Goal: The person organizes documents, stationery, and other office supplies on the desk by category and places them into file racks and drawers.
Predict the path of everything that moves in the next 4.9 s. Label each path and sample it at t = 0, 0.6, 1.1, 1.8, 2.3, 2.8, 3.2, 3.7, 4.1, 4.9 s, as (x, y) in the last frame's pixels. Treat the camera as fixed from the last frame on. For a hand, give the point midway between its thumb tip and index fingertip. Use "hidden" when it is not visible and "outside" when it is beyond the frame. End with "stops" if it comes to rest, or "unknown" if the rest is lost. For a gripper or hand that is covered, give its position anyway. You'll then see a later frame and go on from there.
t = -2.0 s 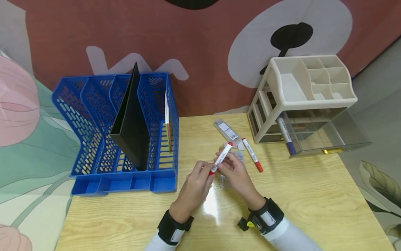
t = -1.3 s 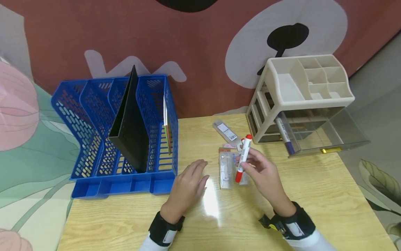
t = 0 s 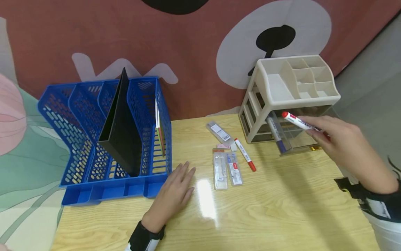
white marker with red cap: (305, 125) (301, 124) (293, 127) (284, 129) (280, 131) stops
left hand: (195, 179) (197, 185) (196, 186) (194, 185) (194, 185) (194, 181) (197, 177) (206, 176) stops
right hand: (307, 126) (303, 125) (294, 126) (286, 127) (281, 128) (286, 122) (264, 138) (244, 161) (247, 160) (248, 155)

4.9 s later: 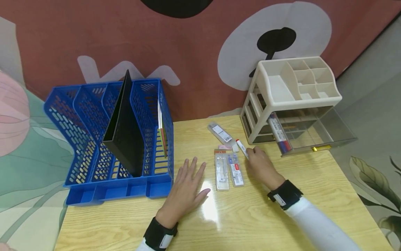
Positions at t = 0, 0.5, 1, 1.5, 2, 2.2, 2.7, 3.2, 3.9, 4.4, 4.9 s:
white marker with red cap: (246, 154) (247, 157) (249, 158) (263, 156) (279, 152) (292, 145) (311, 129) (309, 123) (302, 125) (292, 128) (288, 129)
right hand: (250, 156) (252, 160) (253, 162) (266, 159) (282, 157) (297, 150) (319, 134) (317, 125) (304, 127) (294, 131) (290, 132)

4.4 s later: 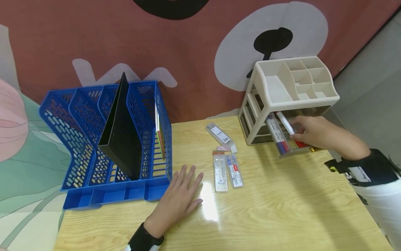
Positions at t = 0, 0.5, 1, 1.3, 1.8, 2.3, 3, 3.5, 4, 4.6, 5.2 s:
clear drawer with gold handle: (309, 131) (309, 131) (309, 131) (309, 131) (309, 131) (309, 131) hidden hidden (305, 124) (298, 119) (296, 114)
right hand: (292, 131) (288, 132) (294, 131) (310, 129) (327, 136) (333, 144) unknown

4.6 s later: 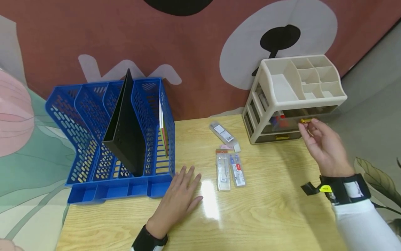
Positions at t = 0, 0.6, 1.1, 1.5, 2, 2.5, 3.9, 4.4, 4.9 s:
clear drawer with gold handle: hidden (289, 127) (289, 127) (289, 127) (290, 126) (289, 127) (299, 141) stops
left hand: (203, 187) (201, 186) (201, 187) (203, 187) (204, 187) (203, 186) (210, 179) (209, 176) (211, 171)
right hand: (316, 119) (312, 112) (310, 113) (310, 122) (302, 125) (298, 125) (314, 156) (322, 160) (304, 162)

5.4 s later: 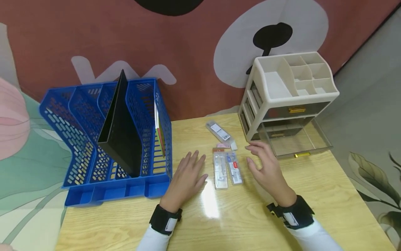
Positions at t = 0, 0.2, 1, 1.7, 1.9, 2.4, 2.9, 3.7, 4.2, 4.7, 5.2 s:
small white eraser: (234, 146) (234, 146) (233, 144) (234, 143) (236, 144) (242, 146) (251, 149) (285, 137) (279, 134) (275, 135) (275, 137)
right hand: (250, 154) (243, 148) (234, 145) (238, 145) (241, 145) (236, 151) (249, 149) (282, 136) (278, 134) (275, 137) (277, 134)

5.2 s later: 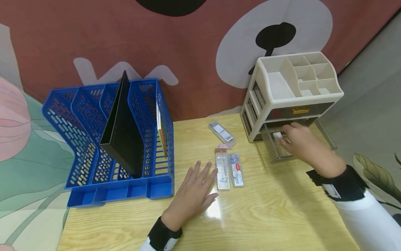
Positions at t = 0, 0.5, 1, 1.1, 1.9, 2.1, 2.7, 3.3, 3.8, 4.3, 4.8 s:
small brown eraser: (221, 151) (221, 151) (221, 151) (221, 151) (221, 151) (217, 151) (215, 152) (215, 153) (217, 151) (225, 149) (236, 146)
left hand: (219, 183) (209, 179) (205, 181) (203, 181) unknown
right hand: (280, 135) (267, 134) (244, 141) (239, 143) (218, 151) (220, 151) (218, 152) (217, 154) (217, 152) (220, 153) (238, 151)

